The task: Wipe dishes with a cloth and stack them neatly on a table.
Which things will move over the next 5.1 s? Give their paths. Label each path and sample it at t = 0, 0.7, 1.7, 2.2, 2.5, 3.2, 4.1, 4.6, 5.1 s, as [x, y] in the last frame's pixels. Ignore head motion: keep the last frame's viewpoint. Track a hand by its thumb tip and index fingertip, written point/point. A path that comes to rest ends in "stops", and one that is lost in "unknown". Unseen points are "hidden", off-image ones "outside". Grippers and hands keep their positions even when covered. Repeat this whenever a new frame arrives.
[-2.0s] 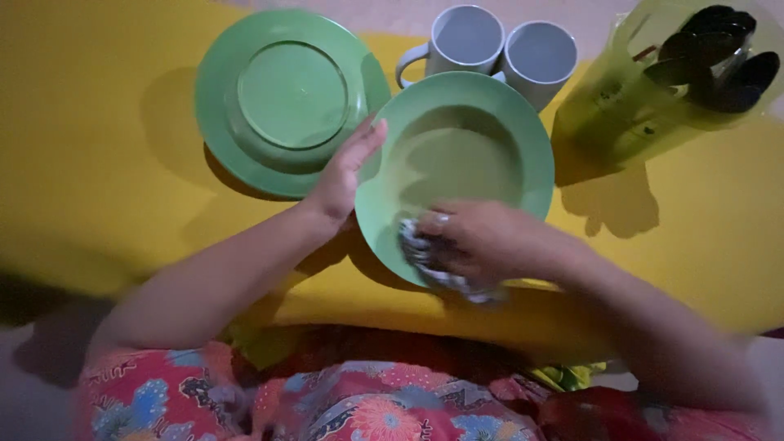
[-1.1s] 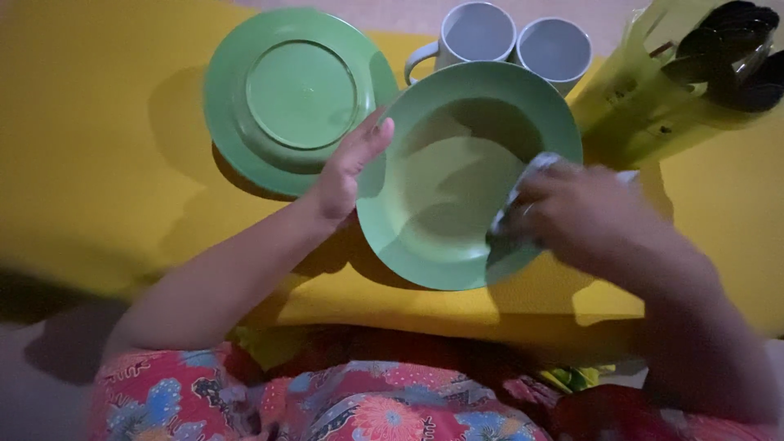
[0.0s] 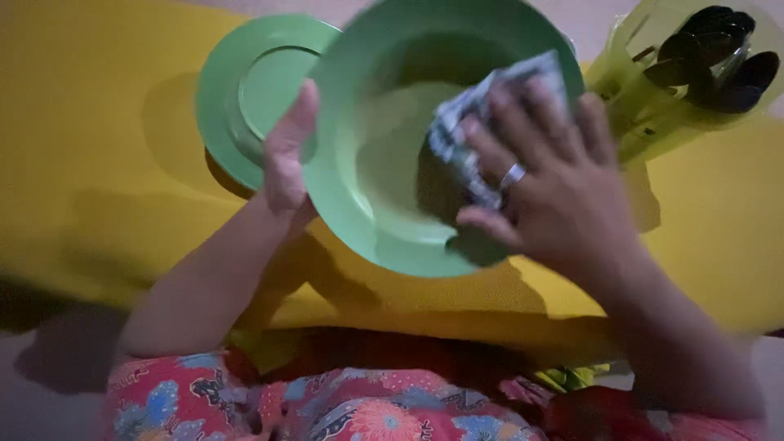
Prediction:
green plastic plate: [441, 132] [395, 134] [459, 157] [468, 173] [466, 174] [469, 174] [478, 172] [412, 92] [417, 88]
checkered dish cloth: [496, 129] [460, 229] [594, 89] [419, 152] [444, 136] [421, 142] [430, 145] [536, 90] [398, 185]
left hand: [309, 91]/[379, 89] [287, 93]/[307, 48] [347, 105]/[389, 112] [356, 122]/[405, 143] [358, 126]/[409, 138] [352, 125]/[408, 134] [353, 127]/[408, 136] [254, 66]/[307, 61] [259, 87]/[275, 89]
right hand: [461, 212]/[467, 121] [459, 270]/[455, 211] [579, 126]/[651, 66] [420, 216]/[401, 168] [421, 206]/[435, 161] [415, 204]/[406, 172] [410, 212]/[407, 170] [529, 132]/[547, 66] [395, 237]/[372, 209]

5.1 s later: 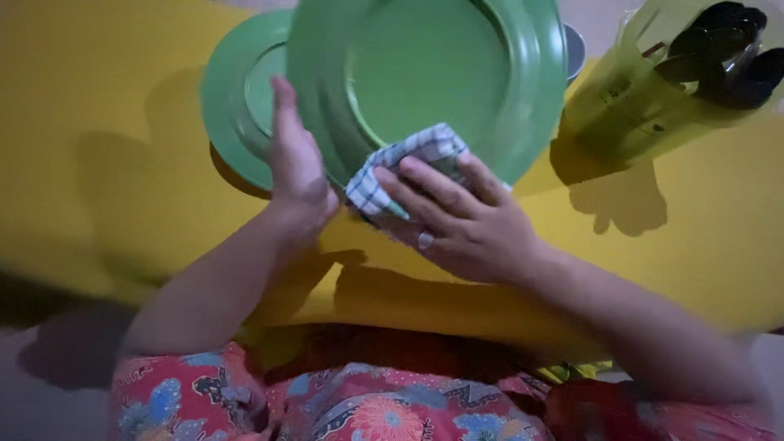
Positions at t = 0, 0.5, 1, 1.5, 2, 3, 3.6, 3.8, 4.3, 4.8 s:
green plastic plate: [426, 83] [446, 125] [462, 141] [464, 166] [444, 102] [477, 176] [478, 190] [469, 176] [412, 77] [449, 117]
checkered dish cloth: [407, 181] [488, 116] [417, 166] [436, 137] [415, 201] [481, 134] [449, 154] [518, 125] [488, 126] [399, 201]
left hand: [268, 82]/[282, 84] [319, 96]/[366, 86] [347, 107]/[403, 119] [343, 119]/[410, 103] [296, 86]/[332, 76] [367, 122]/[411, 121] [378, 125]/[431, 142] [367, 111]/[408, 113] [262, 73]/[297, 57] [320, 93]/[379, 92]
right hand: [403, 233]/[380, 205] [491, 132]/[484, 92] [423, 233]/[395, 189] [417, 197]/[413, 148] [424, 246]/[382, 239] [478, 163]/[463, 106] [446, 201]/[426, 151] [532, 141]/[506, 92] [468, 177]/[468, 126] [405, 251]/[382, 223]

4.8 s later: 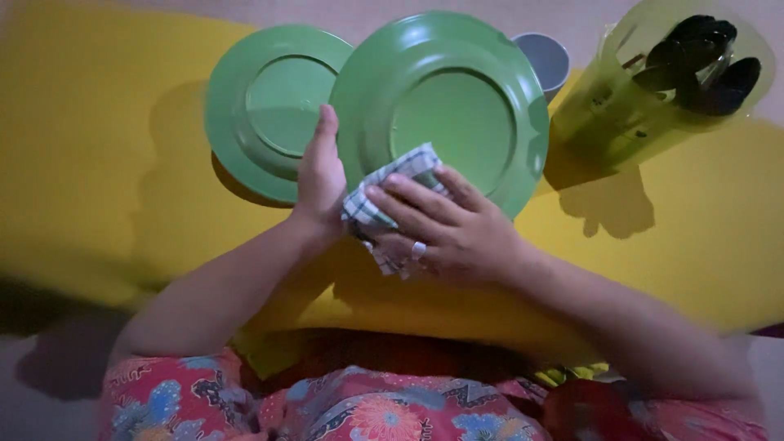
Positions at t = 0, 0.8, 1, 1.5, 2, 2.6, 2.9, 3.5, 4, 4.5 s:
green plastic plate: [439, 125] [462, 166] [472, 202] [457, 253] [453, 237] [444, 218] stops
checkered dish cloth: [392, 206] [581, 105] [606, 135] [545, 191] [562, 198] [566, 222] stops
green plastic plate: [293, 114] [293, 114] [293, 114] [293, 114] [293, 114] [293, 114] [293, 114] [294, 116] [289, 107] [348, 140]
left hand: [315, 103]/[372, 102] [405, 228]/[397, 205] [412, 251]/[398, 243] [414, 306]/[423, 310] [397, 287]/[421, 280] [370, 248]/[396, 231] [343, 255]/[400, 224] [216, 60]/[199, 69] [205, 43]/[213, 51] [270, 200]/[256, 165]
right hand: [399, 254]/[376, 227] [575, 127]/[612, 71] [644, 111]/[625, 70] [541, 142]/[537, 127] [541, 164]/[538, 151] [532, 157]/[527, 151] [501, 161]/[494, 133] [489, 188]/[487, 133] [488, 189]/[486, 135] [489, 171]/[483, 137]

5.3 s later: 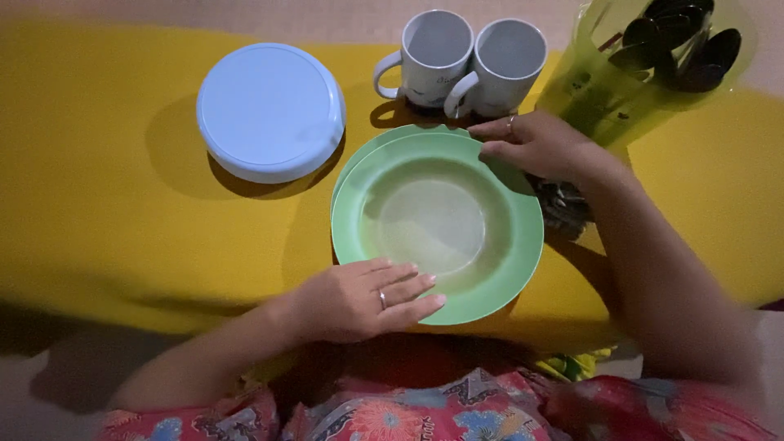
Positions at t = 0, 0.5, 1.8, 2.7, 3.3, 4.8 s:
small light blue plate: [271, 111] [271, 111] [256, 96] [421, 217] stops
small pink plate: hidden hidden hidden [266, 112] [274, 113] [412, 170]
left hand: [402, 310]/[437, 297] [371, 234]/[392, 185] [207, 79]/[196, 43] [375, 285]/[412, 277] [254, 98]/[219, 74] [386, 231]/[402, 235]
right hand: [484, 150]/[472, 131] [479, 152]/[468, 130] [476, 155]/[464, 128] [473, 157]/[469, 123] [471, 152]/[470, 123] [495, 112]/[483, 144]

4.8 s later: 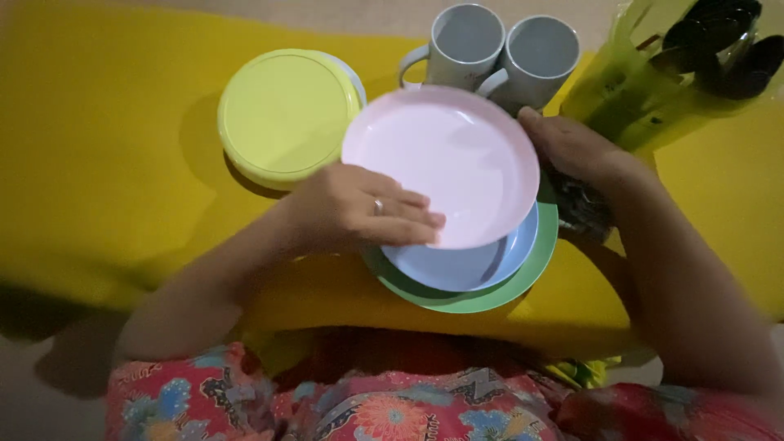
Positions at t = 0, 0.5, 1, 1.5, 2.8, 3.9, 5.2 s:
small pink plate: [440, 168] [458, 207] [456, 206] [452, 207] [452, 207] hidden hidden
small yellow plate: [289, 119] [289, 119] [289, 119] [289, 119] [282, 97] [454, 205] [454, 205]
left hand: [412, 229]/[428, 234] [404, 304]/[443, 282] [405, 286]/[431, 279] [267, 56]/[234, 10] [226, 48]/[236, 29] [337, 140]/[344, 84] [261, 103]/[242, 69]
right hand: [521, 112]/[505, 145] [501, 145]/[490, 129] [492, 157]/[491, 133] [497, 157]/[482, 133] [491, 150]/[483, 135] [499, 152]/[496, 127] [498, 155]/[490, 126]

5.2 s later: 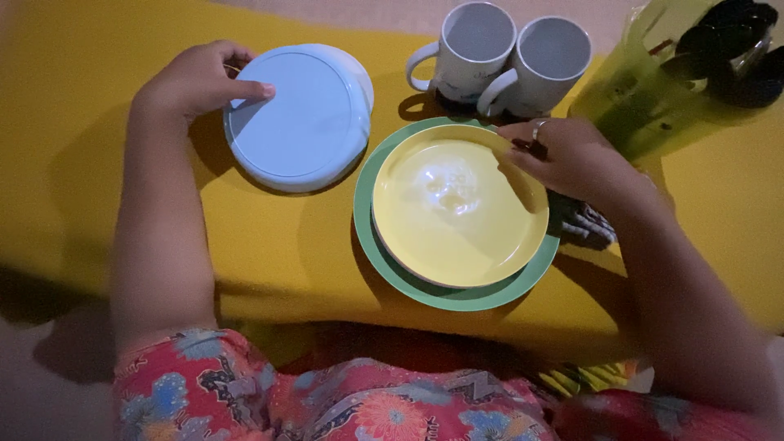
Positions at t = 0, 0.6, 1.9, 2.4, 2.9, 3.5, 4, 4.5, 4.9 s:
small light blue plate: [296, 118] [296, 105] [462, 207] [462, 207] [462, 207] [462, 207] hidden hidden hidden
small mint green plate: hidden hidden [313, 112] [303, 113] [296, 49] [460, 184] [462, 203] stops
left hand: [270, 96]/[252, 61] [269, 92]/[249, 29] [402, 273]/[442, 235] [283, 94]/[258, 74] [240, 29]/outside [392, 244]/[428, 239] [386, 204]/[415, 169] [288, 82]/[260, 89] [276, 80]/[252, 75]
right hand: [507, 156]/[500, 128] [508, 155]/[500, 128] [509, 160]/[505, 132] [508, 156]/[502, 133] [512, 140]/[499, 132] [530, 125]/[516, 134] [510, 152]/[505, 134] [509, 153]/[499, 135] [509, 152]/[497, 132]

